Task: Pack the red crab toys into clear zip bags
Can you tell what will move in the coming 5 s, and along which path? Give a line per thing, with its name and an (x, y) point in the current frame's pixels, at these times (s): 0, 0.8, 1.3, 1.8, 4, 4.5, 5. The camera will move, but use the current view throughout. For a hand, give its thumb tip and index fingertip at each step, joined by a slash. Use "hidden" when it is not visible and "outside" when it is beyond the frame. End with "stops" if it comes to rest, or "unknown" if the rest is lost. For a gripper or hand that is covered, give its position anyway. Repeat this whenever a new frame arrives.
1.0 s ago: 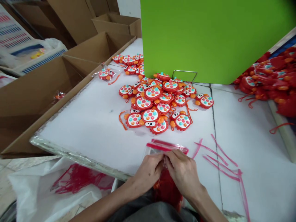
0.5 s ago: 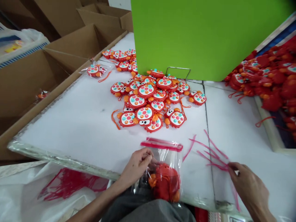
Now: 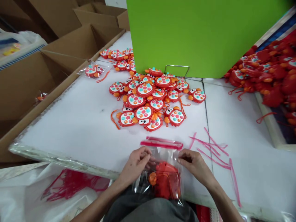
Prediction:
red crab toy: (166, 180) (165, 175) (161, 171) (161, 170) (188, 191) (168, 200) (2, 66)
clear zip bag: (163, 175) (163, 170) (160, 167) (159, 167) (186, 187) (166, 195) (0, 65)
left hand: (152, 155)/(152, 156) (154, 155)/(148, 158) (156, 151)/(149, 153) (154, 153)/(148, 153) unknown
right hand: (179, 160)/(179, 161) outside outside outside (202, 187)/(194, 181) (187, 178)/(185, 185) (181, 129)/(174, 113)

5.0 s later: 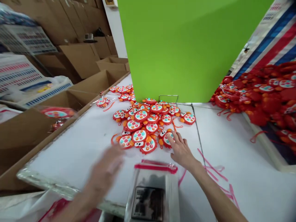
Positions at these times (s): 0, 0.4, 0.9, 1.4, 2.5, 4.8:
red crab toy: (168, 138) (182, 144) (176, 175) (175, 177) (159, 203) hidden
left hand: (133, 171)/(137, 164) (157, 191)/(162, 180) (156, 187)/(158, 174) (161, 189)/(163, 189) (150, 173)/(153, 177) unknown
right hand: (175, 152)/(167, 136) (179, 147)/(178, 141) (179, 169)/(176, 164) (178, 180)/(175, 168) (163, 179)/(160, 180) (184, 122)/(186, 113)

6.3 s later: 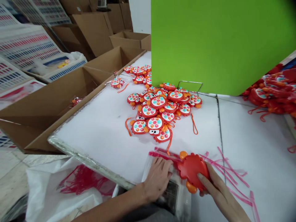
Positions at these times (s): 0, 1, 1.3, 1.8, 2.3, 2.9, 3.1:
red crab toy: (193, 171) (175, 161) (174, 183) (169, 190) (168, 193) (170, 187) (169, 185)
pink plastic strip: hidden hidden hidden (169, 161) (180, 159) hidden hidden
left hand: (169, 173)/(173, 166) (158, 156)/(161, 159) (163, 158)/(163, 163) (163, 164)/(168, 166) (161, 167)/(165, 171) (161, 165)/(161, 167) (157, 162)/(158, 163)
right hand: (199, 173)/(198, 161) (187, 172)/(187, 154) (182, 177)/(175, 167) (171, 170)/(167, 169) (190, 162)/(189, 163) (186, 170)/(186, 169) (187, 170)/(187, 172)

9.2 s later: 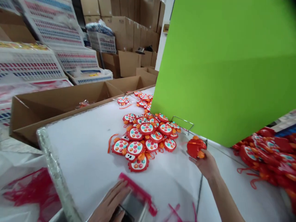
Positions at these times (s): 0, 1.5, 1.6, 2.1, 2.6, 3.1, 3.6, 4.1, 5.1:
red crab toy: (196, 147) outside outside outside outside (135, 217) outside outside outside
clear zip bag: (132, 202) outside outside outside outside outside outside outside outside
right hand: (198, 149)/(191, 145) outside/(165, 206) outside/(159, 217) unknown

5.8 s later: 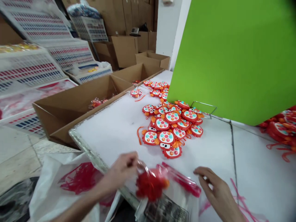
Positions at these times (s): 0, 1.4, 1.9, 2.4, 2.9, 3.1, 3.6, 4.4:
red crab toy: (166, 138) (184, 178) (212, 153) (202, 209) (195, 181) (182, 187) (183, 201) outside
clear zip bag: (173, 196) (173, 196) (180, 202) (176, 207) (175, 209) (176, 215) (175, 216) (172, 219)
left hand: (137, 164)/(132, 165) (175, 174)/(182, 171) (174, 196)/(177, 190) (175, 202)/(180, 191) (179, 201)/(179, 201) (173, 199)/(173, 200) (169, 180)/(169, 185) (170, 187)/(174, 193)
right hand: (197, 178)/(191, 175) (190, 186)/(184, 171) (212, 159)/(215, 149) (211, 209)/(207, 197) (204, 192)/(201, 175) (192, 199)/(190, 179) (197, 205)/(192, 184) (177, 189)/(172, 184)

